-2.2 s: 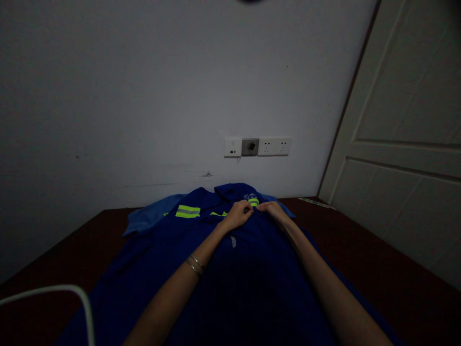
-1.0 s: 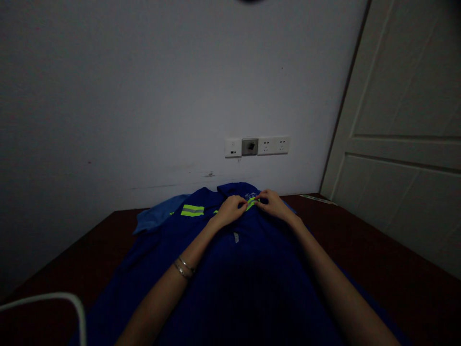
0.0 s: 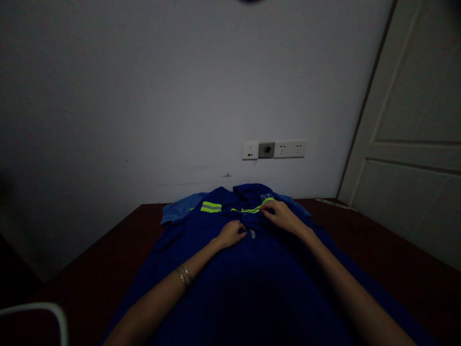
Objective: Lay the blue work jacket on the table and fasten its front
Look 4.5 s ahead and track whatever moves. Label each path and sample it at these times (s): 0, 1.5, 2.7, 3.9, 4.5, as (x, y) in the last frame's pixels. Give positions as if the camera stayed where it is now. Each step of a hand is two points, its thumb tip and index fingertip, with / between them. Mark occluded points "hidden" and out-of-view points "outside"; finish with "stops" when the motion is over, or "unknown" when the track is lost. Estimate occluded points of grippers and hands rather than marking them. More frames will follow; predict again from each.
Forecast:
left hand: (246, 234)/(247, 232) (246, 226)/(248, 225) (241, 225)/(243, 224) (243, 231)/(246, 229) (244, 231)/(246, 231)
right hand: (264, 211)/(259, 211) (255, 220)/(250, 217) (257, 236)/(257, 237) (260, 224)/(259, 227) (254, 234)/(255, 232)

